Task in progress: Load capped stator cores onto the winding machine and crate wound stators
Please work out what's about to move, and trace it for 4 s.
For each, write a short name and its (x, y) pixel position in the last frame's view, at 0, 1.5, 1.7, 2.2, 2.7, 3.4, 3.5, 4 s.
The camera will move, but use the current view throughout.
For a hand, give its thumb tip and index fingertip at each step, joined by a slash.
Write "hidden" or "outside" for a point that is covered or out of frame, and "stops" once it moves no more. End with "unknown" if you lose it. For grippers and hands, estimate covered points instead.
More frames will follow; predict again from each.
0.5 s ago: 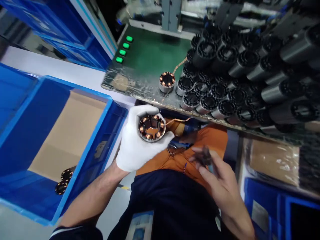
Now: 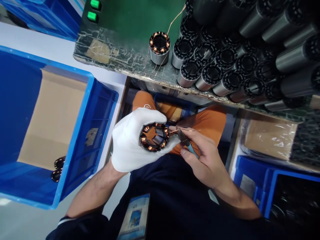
copper-wound stator: (154, 137) (172, 142) (173, 144) (172, 143) (180, 143) (185, 144) (186, 144) (179, 139)
blue-handled wire cutters: (186, 142) (198, 153) (198, 158) (199, 155) (200, 153) (204, 147) (205, 146) (201, 135)
left hand: (178, 141)/(165, 121) (187, 159)/(182, 147) (188, 160)/(183, 148) (188, 157)/(183, 147) (190, 153)/(183, 145) (188, 145)/(186, 142) (188, 146)/(187, 142) (190, 133)/(190, 138)
right hand: (182, 149)/(172, 133) (208, 157)/(183, 138) (207, 159)/(184, 141) (205, 155)/(186, 140) (205, 152)/(187, 137) (208, 146)/(191, 131) (208, 146)/(192, 131) (189, 147)/(186, 124)

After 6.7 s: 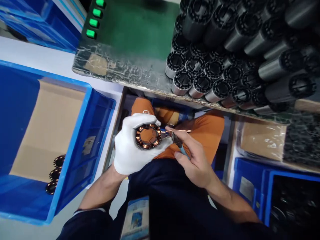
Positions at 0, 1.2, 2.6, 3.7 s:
copper-wound stator: (148, 136) (175, 132) (177, 146) (175, 146)
blue-handled wire cutters: (179, 143) (192, 122) (195, 154) (196, 147)
left hand: (169, 140)/(154, 118) (164, 149)/(162, 126) (182, 153)/(178, 144) (189, 147)/(186, 150)
right hand: (177, 153)/(166, 131) (175, 145)/(177, 127) (200, 155)/(178, 140) (183, 160)/(180, 133)

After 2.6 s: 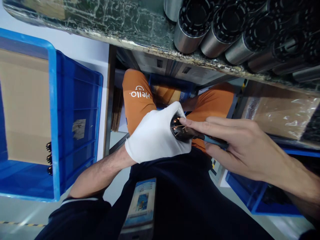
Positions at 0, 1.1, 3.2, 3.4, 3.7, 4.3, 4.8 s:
copper-wound stator: (180, 128) (178, 128) outside hidden hidden hidden hidden
blue-handled wire cutters: (202, 137) (205, 129) outside stops
left hand: (186, 136)/(182, 126) (196, 129)/(191, 132) unknown
right hand: (209, 138)/(182, 121) (188, 143)/(185, 111) (105, 99)/(86, 62) (259, 132)/(256, 114) outside (260, 148)/(266, 147) (265, 151)/(268, 149)

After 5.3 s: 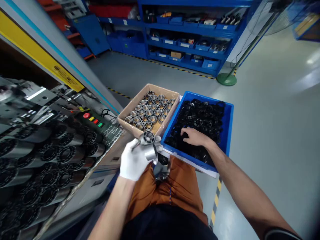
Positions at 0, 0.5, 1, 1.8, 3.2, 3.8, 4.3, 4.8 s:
pair of steel stator cores: (149, 146) (143, 181) (132, 191) (126, 199) (128, 194) (126, 183) (133, 185) (131, 186)
bunch of black plastic end caps: (185, 136) (189, 129) (172, 155) (138, 200) (140, 192) (147, 193) (143, 199) (152, 193)
left hand: (142, 141)/(152, 138) (134, 170)/(144, 159) (118, 181)/(138, 175) (113, 188)/(134, 176) (126, 179)/(134, 177) (109, 168)/(129, 165) (122, 166)/(137, 163) (125, 179)/(126, 171)
right hand: (180, 139)/(180, 134) (181, 132)/(182, 129) (161, 157)/(163, 153) (130, 202)/(121, 198) (133, 194)/(125, 191) (141, 200)/(134, 192) (136, 205)/(129, 204) (139, 205)/(140, 180)

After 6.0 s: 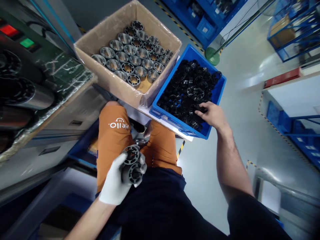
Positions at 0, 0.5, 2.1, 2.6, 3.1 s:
pair of steel stator cores: (132, 165) (135, 162) hidden (125, 163) (119, 157)
bunch of black plastic end caps: (202, 109) (202, 115) (159, 165) (156, 164) (132, 167)
left hand: (133, 152)/(138, 149) (148, 163)/(138, 144) unknown
right hand: (197, 111)/(197, 107) (188, 115)/(188, 110) (137, 177)/(137, 167) (145, 187)/(138, 170) (126, 183)/(128, 161)

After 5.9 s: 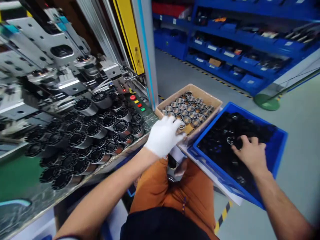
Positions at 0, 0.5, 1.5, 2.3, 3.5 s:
pair of steel stator cores: hidden (183, 124) (179, 183) (173, 198) (172, 195)
bunch of black plastic end caps: (239, 143) (243, 142) (198, 190) (208, 211) (189, 194)
left hand: (180, 133)/(179, 127) (191, 123)/(189, 119) (190, 185)/(188, 165) (181, 194)/(183, 180) (167, 174)/(180, 174)
right hand: (233, 144)/(238, 139) (230, 140)/(241, 137) (172, 211)/(192, 192) (193, 216)/(191, 209) (175, 206)/(178, 177)

